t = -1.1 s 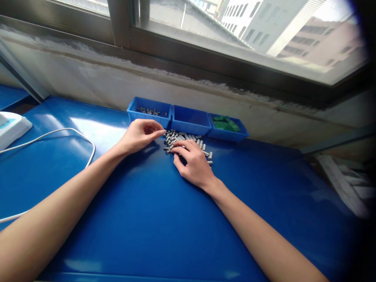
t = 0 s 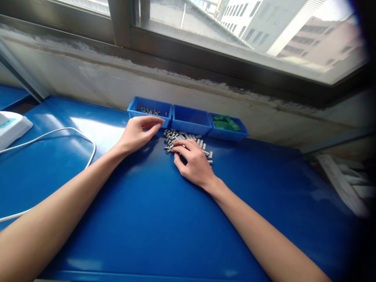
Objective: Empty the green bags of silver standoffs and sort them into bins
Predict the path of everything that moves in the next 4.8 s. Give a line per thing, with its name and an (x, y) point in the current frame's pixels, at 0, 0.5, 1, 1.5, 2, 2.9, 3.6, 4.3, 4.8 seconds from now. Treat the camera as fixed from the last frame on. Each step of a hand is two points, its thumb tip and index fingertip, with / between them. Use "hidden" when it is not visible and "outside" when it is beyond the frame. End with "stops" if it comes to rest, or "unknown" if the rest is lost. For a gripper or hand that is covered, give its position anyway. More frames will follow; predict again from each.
small silver standoff: hidden hidden hidden (168, 130) (160, 113) hidden hidden hidden hidden
left hand: (163, 126)/(165, 120) (163, 139)/(165, 136) (165, 133)/(166, 131) (170, 129)/(168, 133) (162, 118)/(161, 108) (164, 137)/(170, 134) (163, 134)/(166, 133) (162, 144)/(167, 140) (164, 143)/(169, 142)

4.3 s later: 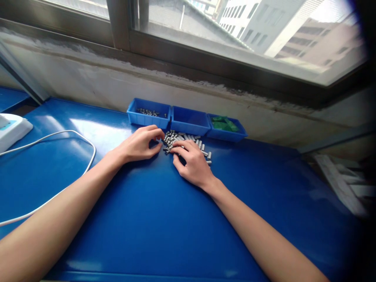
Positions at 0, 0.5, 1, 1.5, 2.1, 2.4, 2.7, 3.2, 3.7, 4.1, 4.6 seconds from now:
small silver standoff: hidden (162, 142) (165, 129) (170, 137) (153, 113) hidden hidden hidden hidden hidden hidden
small silver standoff: hidden hidden hidden hidden hidden hidden hidden (164, 135) (164, 126) (154, 112) (154, 116)
left hand: (161, 145)/(166, 141) (163, 144)/(168, 143) (169, 131)/(169, 126) (173, 139)/(170, 135) (155, 116)/(153, 109) (162, 134)/(170, 129) (161, 141)/(171, 138) (163, 135)/(168, 126) (164, 126)/(164, 125) (156, 113)/(154, 116) (157, 116)/(156, 117)
right hand: (176, 154)/(169, 153) (176, 154)/(169, 153) (175, 154)/(169, 154) (175, 154)/(169, 153) (176, 154)/(169, 153) (175, 154)/(169, 154) (176, 154)/(170, 153) (176, 154)/(170, 153) (187, 139)/(180, 137) (180, 124)/(174, 125) (165, 137)/(162, 137)

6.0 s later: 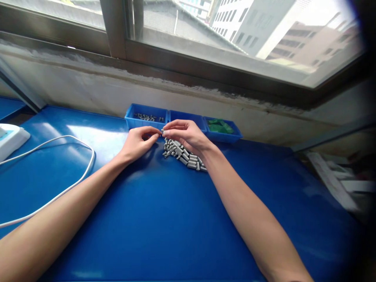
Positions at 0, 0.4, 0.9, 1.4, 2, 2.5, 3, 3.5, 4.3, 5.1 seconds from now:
small silver standoff: (162, 131) (161, 121) hidden hidden hidden hidden hidden hidden hidden hidden
small silver standoff: hidden hidden hidden hidden (166, 128) (166, 118) hidden hidden hidden hidden
right hand: (164, 133)/(164, 129) (163, 125)/(162, 120) (172, 138)/(166, 137) (168, 140)/(164, 141) (165, 128)/(166, 132) (166, 119)/(167, 117) (172, 139)/(167, 139) (169, 139)/(166, 140) (162, 126)/(165, 126) (169, 127)/(166, 127)

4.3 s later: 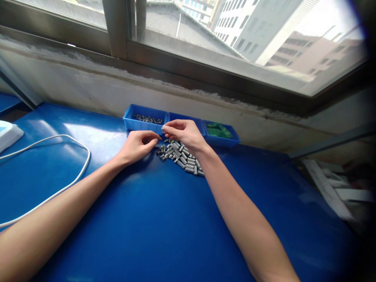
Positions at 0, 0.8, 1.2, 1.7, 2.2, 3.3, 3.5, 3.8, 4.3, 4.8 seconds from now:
small silver standoff: hidden hidden hidden hidden hidden hidden hidden hidden (164, 130) (163, 121)
left hand: (158, 140)/(162, 140) (158, 140)/(161, 140) (135, 124)/(142, 127) (138, 125)/(145, 127) (140, 126)/(145, 128) (157, 142)/(167, 136) (156, 143)/(167, 136) (154, 141)/(163, 134) (152, 136)/(161, 133) (151, 136)/(160, 134)
right hand: (160, 127)/(163, 128) (168, 129)/(165, 128) (157, 140)/(153, 138) (154, 142)/(153, 144) (155, 144)/(154, 143) (176, 140)/(170, 141) (173, 140)/(169, 142) (170, 142)/(163, 142) (163, 131)/(165, 130) (164, 124)/(164, 119)

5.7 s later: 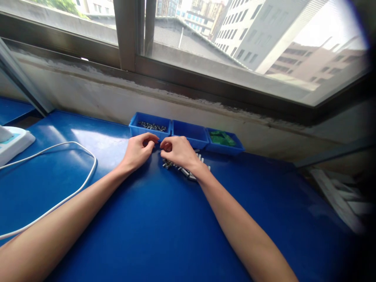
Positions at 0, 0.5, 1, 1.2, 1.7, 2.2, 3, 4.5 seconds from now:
small silver standoff: hidden hidden hidden hidden (169, 147) (170, 148) (170, 128) hidden
right hand: (165, 151)/(161, 149) (165, 134)/(166, 136) (170, 131)/(168, 123) (169, 132)/(166, 129) (182, 149)/(180, 148) (174, 150)/(171, 149) (170, 129)/(170, 132) (169, 147)/(170, 147)

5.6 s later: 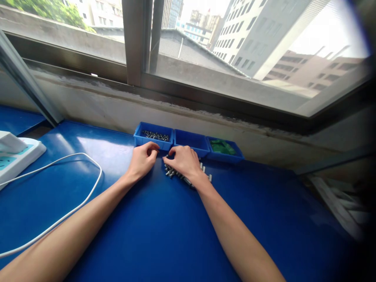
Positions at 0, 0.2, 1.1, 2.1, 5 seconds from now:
left hand: (154, 151)/(160, 149) (154, 150)/(160, 149) (154, 151)/(161, 148) (154, 153)/(160, 147) (162, 161)/(166, 162)

